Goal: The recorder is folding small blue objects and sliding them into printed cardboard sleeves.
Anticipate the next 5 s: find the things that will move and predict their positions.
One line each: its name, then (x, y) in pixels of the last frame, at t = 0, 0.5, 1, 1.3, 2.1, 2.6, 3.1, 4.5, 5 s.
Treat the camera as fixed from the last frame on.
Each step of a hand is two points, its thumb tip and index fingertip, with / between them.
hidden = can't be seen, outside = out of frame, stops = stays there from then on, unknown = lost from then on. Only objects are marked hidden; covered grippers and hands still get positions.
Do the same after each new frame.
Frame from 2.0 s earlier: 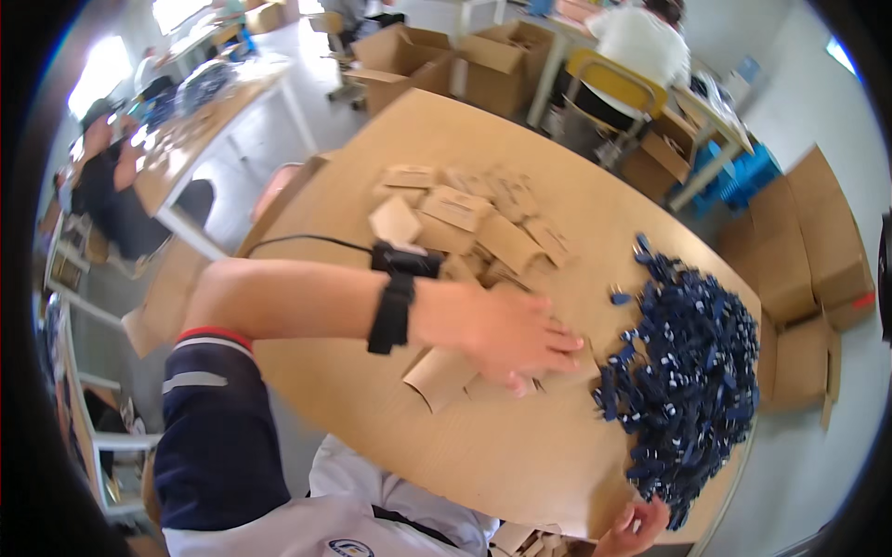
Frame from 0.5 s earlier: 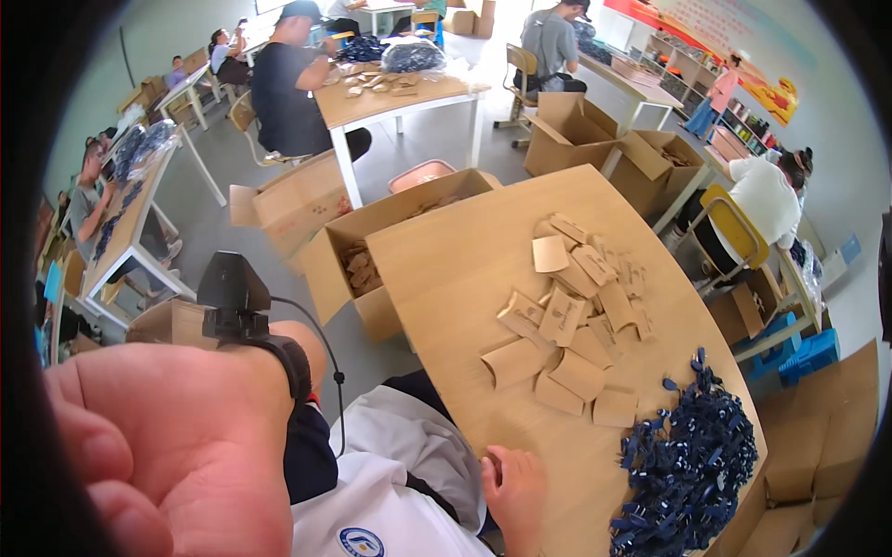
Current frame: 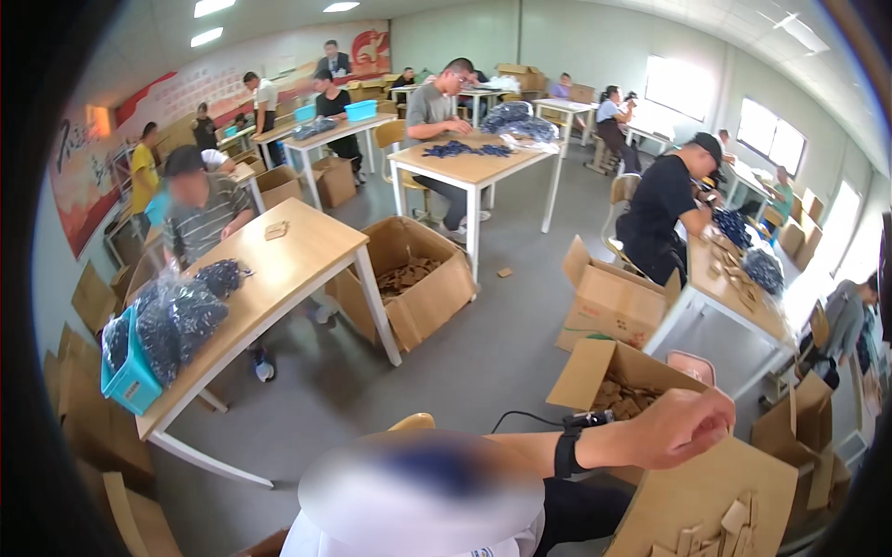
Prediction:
left hand: (720, 431)/(724, 415) (680, 485)/(697, 472) (671, 496)/(698, 480) (670, 493)/(701, 474) (674, 489)/(701, 472) (674, 503)/(703, 479) (677, 500)/(704, 478) (674, 503)/(702, 481) (674, 476)/(699, 462)
right hand: outside outside outside outside/(598, 556) outside outside/(630, 554) (600, 546)/(650, 528) outside/(641, 541) (600, 546)/(632, 531)

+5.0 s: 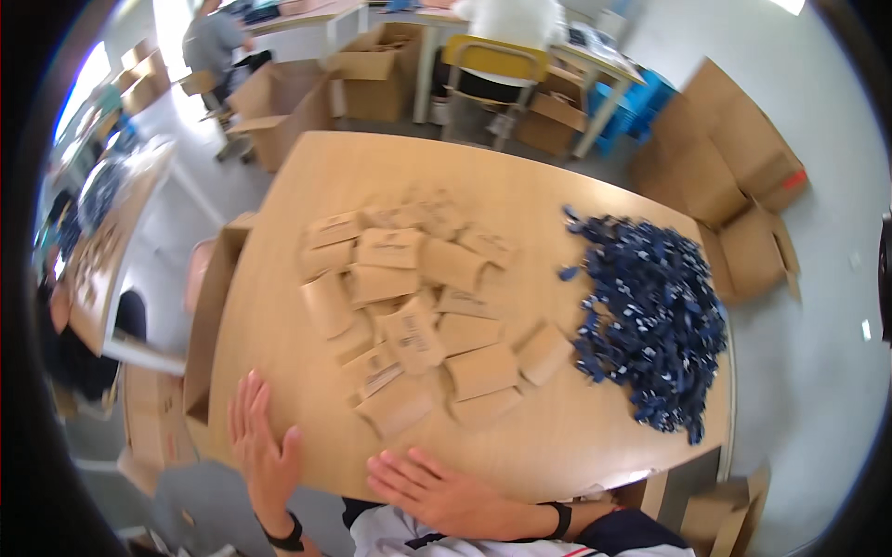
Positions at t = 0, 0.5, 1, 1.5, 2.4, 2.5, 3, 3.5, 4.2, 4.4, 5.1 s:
brown cardboard sleeve: (394, 405) (394, 405) (394, 405) (394, 405) (394, 405) (394, 405) (394, 405) (394, 405) (394, 405) (394, 405) (371, 400)
coiled blue earphones: hidden hidden hidden hidden (594, 351) (595, 345) (671, 404) (652, 509) (566, 544) (595, 521) (636, 498)
left hand: (292, 429)/(265, 389) (314, 419)/(281, 387) (308, 396)/(272, 361) (284, 422)/(262, 392) (468, 429)/(478, 371) (480, 467)/(484, 401) (544, 519)/(546, 462) (610, 515)/(615, 488) (572, 544)/(563, 535) (558, 526)/(550, 513) (363, 426)/(358, 408)
right hand: (414, 502)/(382, 472) (429, 511)/(401, 494) (541, 530)/(538, 512) (568, 459)/(568, 454) (593, 367)/(606, 357) (594, 359)/(608, 350) (696, 384)/(695, 369) (713, 517)/(711, 482) (561, 552)/(570, 522) (578, 526)/(589, 511) (631, 492)/(646, 486)

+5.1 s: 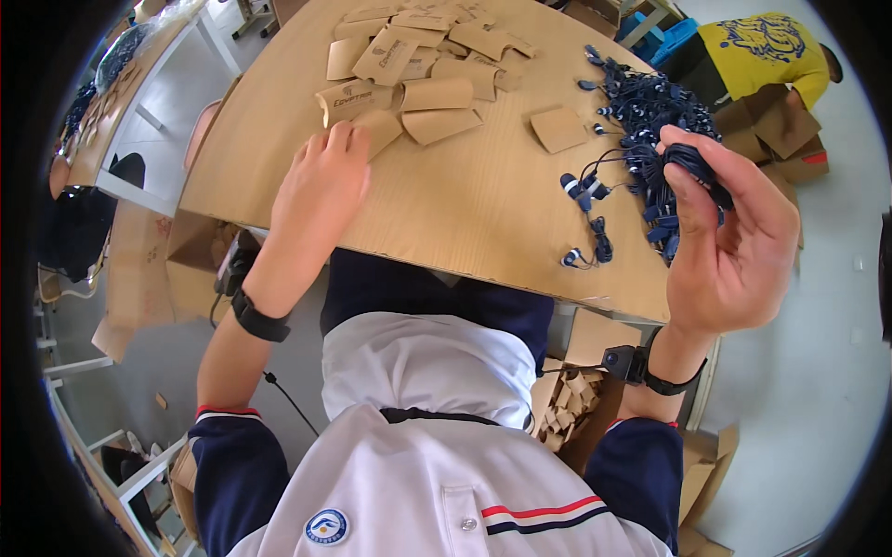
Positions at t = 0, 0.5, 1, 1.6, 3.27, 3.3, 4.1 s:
brown cardboard sleeve: (374, 132) (549, 279) (626, 322) (570, 312) (539, 302) (536, 296) (530, 276)
coiled blue earphones: (690, 167) (733, 234) (865, 316) (733, 367) (569, 292) (569, 286) hidden
left hand: (356, 167)/(357, 140) (566, 294)/(580, 265) (622, 329)/(632, 307) (589, 337)/(594, 308) (572, 331)/(580, 293) (570, 330)/(579, 295) (539, 295)/(535, 284)
right hand: (681, 161)/(698, 132) (756, 239)/(774, 206) unknown

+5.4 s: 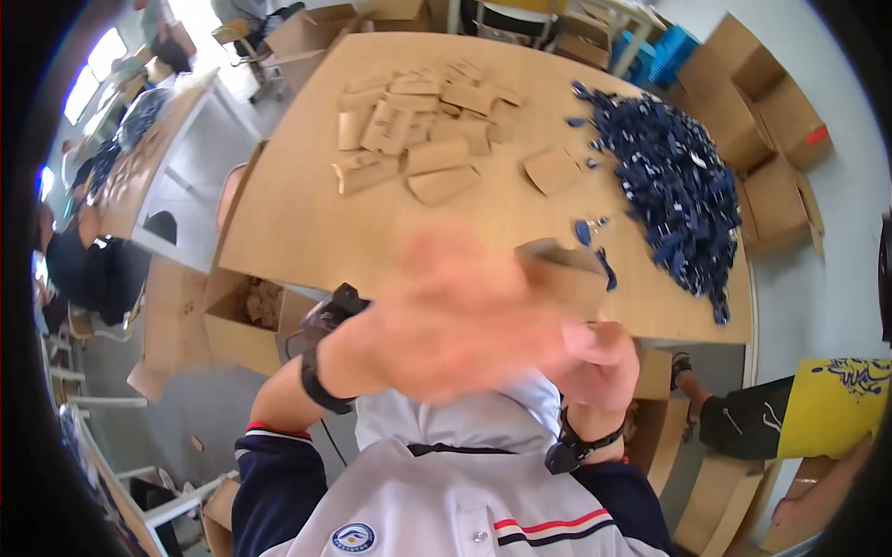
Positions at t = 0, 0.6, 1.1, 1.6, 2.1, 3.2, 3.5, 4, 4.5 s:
brown cardboard sleeve: (564, 278) (568, 299) (594, 270) (581, 337) (597, 280) (569, 408) (544, 443) hidden hidden
left hand: (538, 343)/(547, 331) (554, 307)/(543, 282) (566, 330)/(573, 301) (546, 341)/(601, 294) (598, 291)/(594, 275) (562, 377)/(585, 362) (551, 441)/(560, 437) (571, 402)/(602, 367) (590, 394)/(633, 335)
right hand: (571, 329)/(526, 246) (514, 318)/(530, 272) (557, 307)/(554, 250) (606, 312)/(609, 284) (596, 325)/(606, 293) (546, 437)/(541, 403) (558, 467)/(515, 430) (547, 357)/(556, 320) (699, 372)/(713, 362)

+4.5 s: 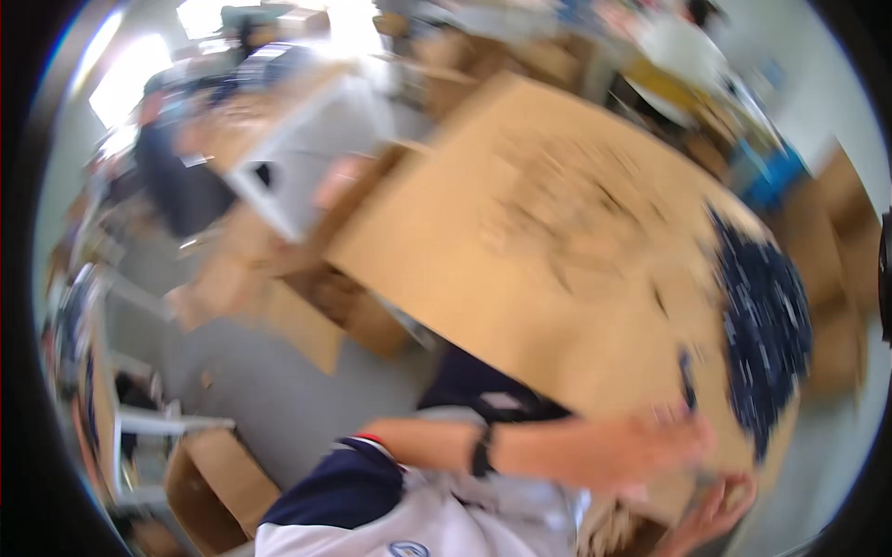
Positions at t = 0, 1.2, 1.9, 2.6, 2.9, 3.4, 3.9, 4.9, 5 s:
brown cardboard sleeve: (514, 225) (514, 225) (514, 225) (514, 225) (508, 235) (650, 388) (636, 397) (615, 365) (622, 343)
coiled blue earphones: (689, 390) (695, 368) (649, 418) (695, 352) (761, 329) (783, 393) (689, 405) hidden hidden
left hand: (641, 482)/(697, 439) (650, 401)/(685, 345) (644, 400)/(632, 395) (551, 292)/(563, 263) (499, 248)/(511, 229) (673, 413)/(678, 390) (667, 429)/(680, 394) (631, 390)/(640, 386) (648, 343)/(666, 353)
right hand: (726, 479)/(740, 473) (749, 354)/(744, 332) (650, 435)/(679, 385) (692, 354)/(709, 330) (764, 330)/(793, 307) (809, 407)/(837, 358) (715, 418)/(724, 395) (641, 408)/(663, 372) (653, 403)/(678, 364)

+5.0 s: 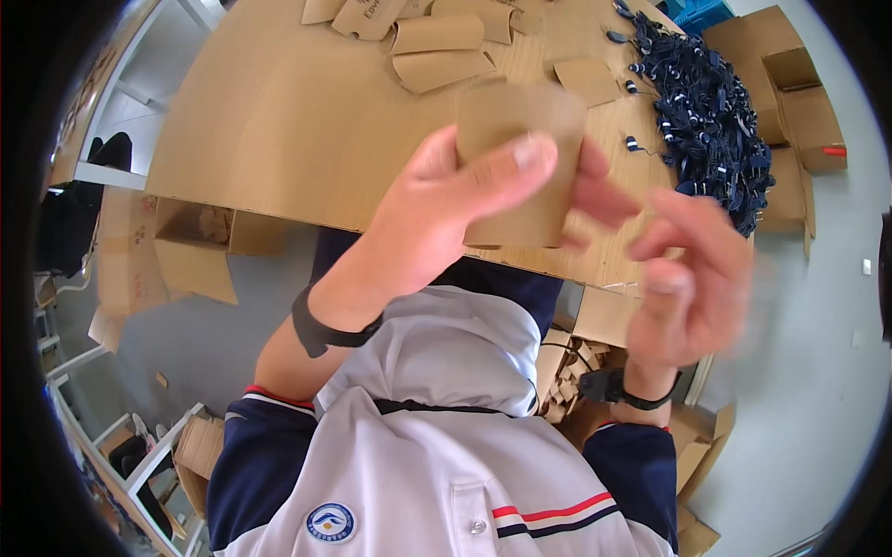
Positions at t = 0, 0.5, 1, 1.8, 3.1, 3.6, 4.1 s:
brown cardboard sleeve: (519, 164) (649, 171) (601, 169) (625, 222) (567, 304) (641, 250) (612, 283)
left hand: (564, 158)/(601, 176) (623, 261)/(640, 196) (561, 233)/(619, 203) (612, 223)/(554, 214) (561, 300)/(631, 255) (675, 242)/(658, 215) (606, 256)/(619, 246)
right hand: (593, 267)/(630, 196) (642, 272)/(685, 237) (730, 237)/(675, 177) (545, 241)/(560, 188) (613, 301)/(619, 274) (642, 292)/(700, 269) (607, 267)/(625, 222)

